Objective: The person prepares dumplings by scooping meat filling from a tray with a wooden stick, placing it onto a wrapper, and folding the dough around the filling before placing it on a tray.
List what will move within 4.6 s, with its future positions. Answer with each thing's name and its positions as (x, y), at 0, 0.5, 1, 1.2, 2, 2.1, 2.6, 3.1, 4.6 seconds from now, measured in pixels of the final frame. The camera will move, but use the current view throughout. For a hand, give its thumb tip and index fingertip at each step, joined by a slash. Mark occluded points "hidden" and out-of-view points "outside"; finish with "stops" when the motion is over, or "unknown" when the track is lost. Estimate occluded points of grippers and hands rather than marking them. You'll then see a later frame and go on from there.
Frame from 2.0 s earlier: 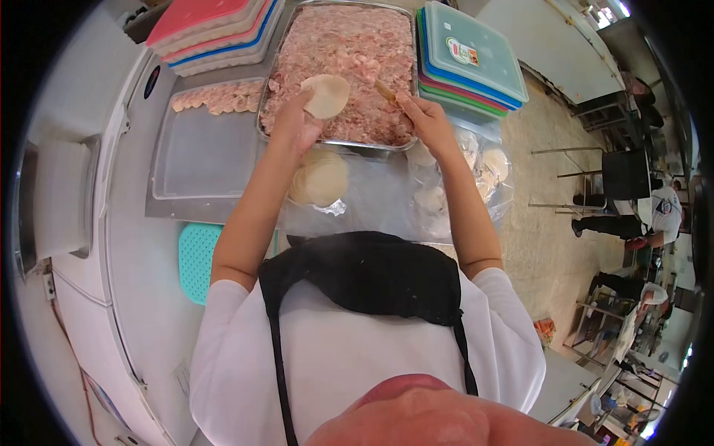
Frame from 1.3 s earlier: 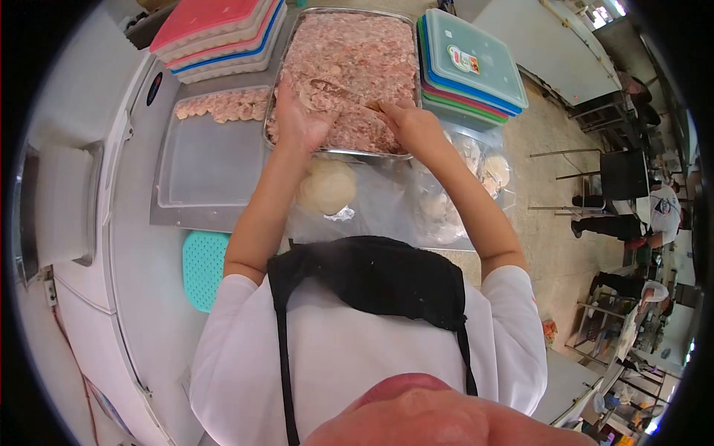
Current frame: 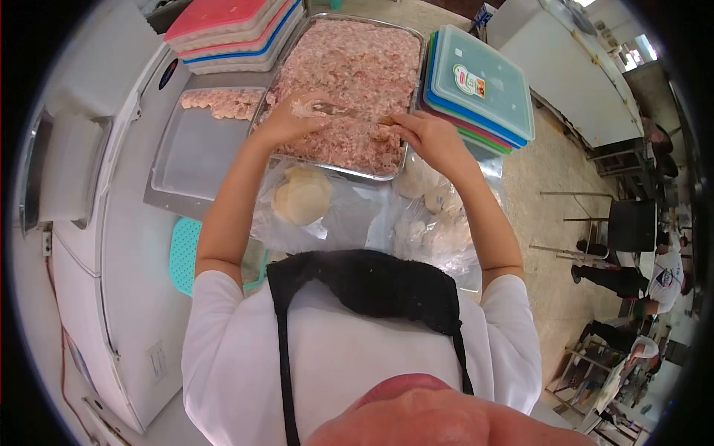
flat wooden stick: (357, 115) (383, 125) (373, 139) (343, 141) (221, 132) (262, 138) (356, 191) (418, 128) (366, 101)
round dumpling wrapper: (308, 107) (310, 108) (295, 118) (255, 130) (177, 116) (181, 117) (203, 103) hidden hidden
round dumpling wrapper: hidden hidden hidden hidden hidden hidden hidden (296, 199) (301, 118)
left hand: (328, 123)/(333, 98) (329, 128)/(325, 88) (308, 135)/(307, 101) (275, 147)/(278, 112) (184, 130)/(185, 107) (184, 131)/(185, 110) (213, 111)/(206, 91) (274, 190)/(282, 166) (286, 114)/(297, 113)
right hand: (394, 134)/(392, 122) (406, 139)/(399, 126) (400, 152)/(402, 143) (371, 163)/(368, 150) (235, 156)/(245, 140) (269, 167)/(281, 151) (351, 221)/(350, 216) (431, 142)/(439, 150) (377, 113)/(378, 120)

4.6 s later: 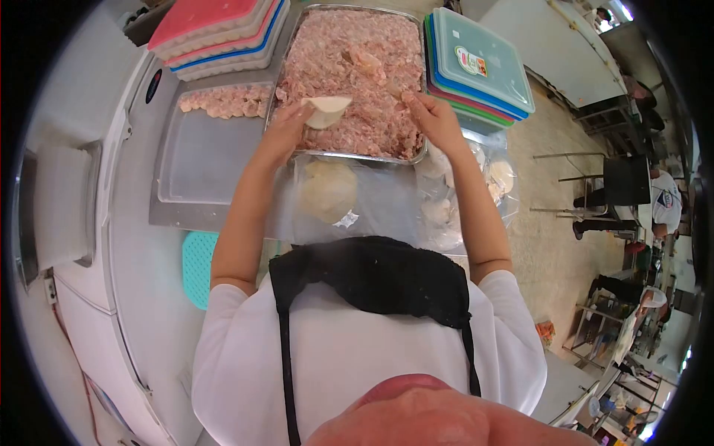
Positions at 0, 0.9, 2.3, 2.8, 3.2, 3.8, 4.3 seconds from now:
flat wooden stick: (390, 89) (367, 107) (387, 111) (415, 90) (390, 99) (373, 129) (286, 134)
round dumpling wrapper: (326, 110) (302, 97) (312, 93) (344, 96) (332, 103) (337, 125) (231, 134)
left hand: (310, 107)/(317, 106) (285, 85)/(299, 78) (326, 104)/(302, 48) (348, 115)/(351, 87) (346, 113)/(329, 90) (356, 150)/(361, 112) (261, 151)/(258, 105)
right hand: (405, 100)/(402, 106) (376, 116)/(375, 120) (414, 115)/(418, 119) (444, 101)/(436, 91) (419, 114)/(414, 105) (408, 149)/(401, 138) (323, 155)/(321, 133)

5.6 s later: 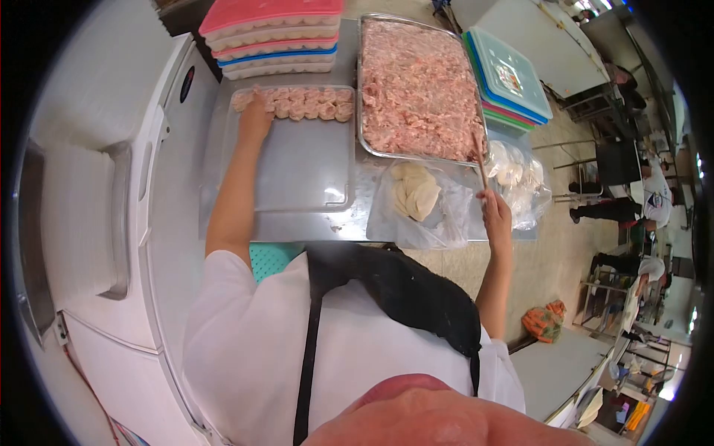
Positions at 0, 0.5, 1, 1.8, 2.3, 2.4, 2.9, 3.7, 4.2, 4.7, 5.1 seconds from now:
flat wooden stick: (481, 165) (487, 111) (504, 132) (487, 161) (483, 109) (477, 98) (455, 129) (480, 109) (461, 114) (469, 116) (510, 134)
round dumpling wrapper: hidden hidden hidden (435, 190) (437, 196) (427, 191) (432, 181) (432, 94) (423, 100) (438, 96) (477, 116)
left hand: (272, 114)/(257, 88) (275, 112)/(267, 98) (457, 216)/(462, 206) (438, 196)/(435, 187) (443, 192)/(440, 181) (440, 196)/(438, 187) (427, 177)/(424, 172) (430, 87)/(424, 80) (392, 78)/(423, 82) (415, 74)/(429, 78) (488, 127)/(486, 92)
right hand: (488, 192)/(478, 195) (502, 121)/(506, 128) (520, 137)/(524, 138) (502, 166)/(503, 169) (494, 112)/(494, 118) (490, 105)/(491, 108) (470, 133)/(471, 137) (493, 118)/(478, 129) (483, 132)/(481, 126) (495, 136)/(491, 129) (530, 142)/(516, 138)

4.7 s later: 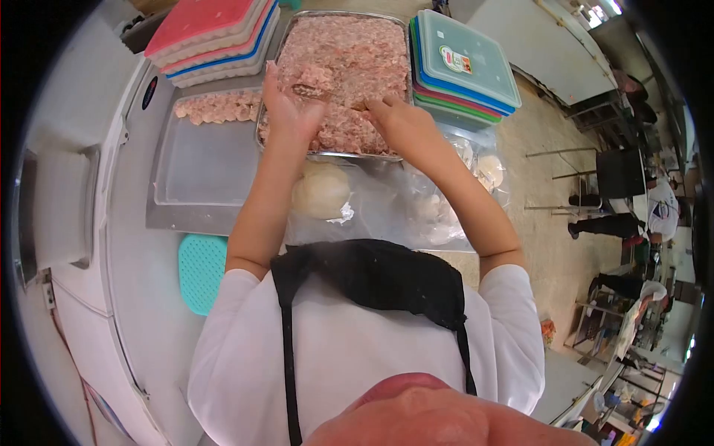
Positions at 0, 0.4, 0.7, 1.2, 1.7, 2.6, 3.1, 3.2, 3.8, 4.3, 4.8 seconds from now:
flat wooden stick: (335, 98) (385, 110) (367, 106) (400, 105) (354, 110) (251, 120) (303, 135) (306, 132) (335, 139) (344, 140) (385, 125)
round dumpling wrapper: (311, 84) (335, 95) (333, 101) (324, 104) (310, 105) (217, 119) (176, 137) (176, 133) (186, 114) hidden hidden
left hand: (269, 67)/(303, 66) (353, 106)/(348, 66) (344, 117)/(341, 91) (341, 116)/(327, 78) (329, 119)/(317, 91) (224, 136)/(224, 107) (182, 145)/(178, 131) (180, 139)/(175, 126) (197, 127)/(195, 108) (260, 200)/(265, 196) (300, 113)/(298, 107)
right hand: (372, 117)/(373, 110) (417, 117)/(408, 116) (404, 118)/(397, 109) (424, 110)/(420, 107) (393, 130)/(386, 120) (276, 142)/(283, 122) (309, 160)/(311, 155) (317, 173)/(317, 168) (342, 174)/(341, 176) (374, 138)/(385, 139) (398, 124)/(406, 122)

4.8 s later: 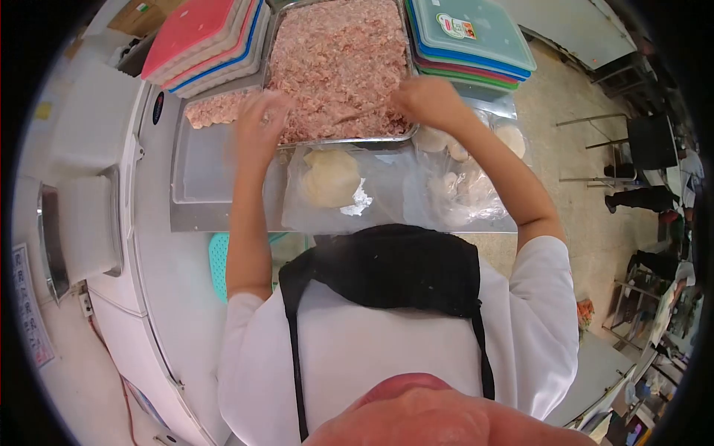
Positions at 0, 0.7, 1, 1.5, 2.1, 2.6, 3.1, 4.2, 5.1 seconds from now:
flat wooden stick: (382, 105) (356, 138) (354, 109) (344, 78) (340, 90) (369, 72) (361, 90) (376, 91) (279, 106)
round dumpling wrapper: hidden (332, 170) (318, 165) (305, 100) (288, 87) (316, 67) (321, 85) (298, 93) (199, 139)
left hand: (285, 108)/(283, 102) (345, 200)/(345, 184) (317, 172)/(323, 164) (275, 85)/(302, 76) (247, 77)/(287, 63) (330, 82)/(312, 47) (334, 103)/(327, 81) (316, 104)/(307, 86) (203, 154)/(200, 134)
right hand: (394, 101)/(404, 99) (377, 134)/(386, 136) (370, 112)/(376, 114) (353, 92)/(352, 82) (384, 103)/(374, 89) (406, 89)/(400, 96) (397, 94)/(388, 86) (410, 100)/(405, 91) (308, 131)/(310, 114)

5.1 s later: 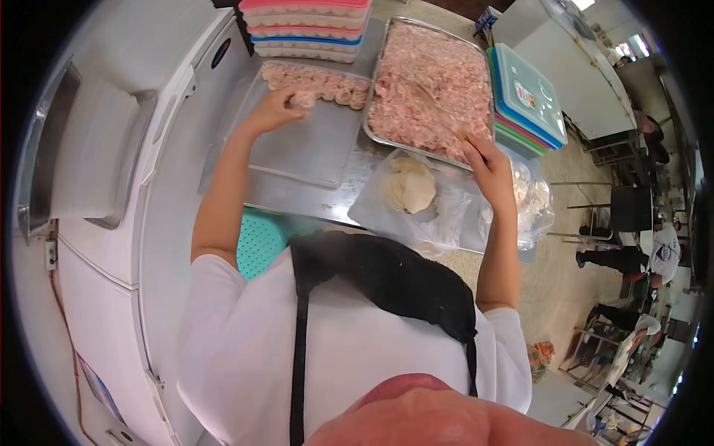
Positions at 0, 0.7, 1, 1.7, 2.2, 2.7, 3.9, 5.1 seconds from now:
flat wooden stick: (442, 111) (440, 143) (445, 147) (499, 109) (478, 108) (477, 61) (473, 99) (499, 125)
round dumpling wrapper: (302, 99) (246, 74) (244, 74) hidden hidden hidden hidden hidden
round dumpling wrapper: hidden hidden hidden (413, 186) (418, 184) (421, 177) (446, 90) (441, 106)
left hand: (302, 116)/(303, 94) (261, 82)/(258, 73) (261, 84)/(257, 75) (242, 135)/(233, 114) (432, 197)/(436, 183) (437, 179)/(433, 171) (438, 66)/(454, 66) (469, 129)/(471, 95)
right hand: (466, 145)/(465, 132) (445, 181)/(440, 176) (448, 178)/(444, 173) (515, 121)/(519, 127) (490, 125)/(489, 127) (488, 72)/(488, 74) (489, 124)/(483, 115) (523, 152)/(512, 140)

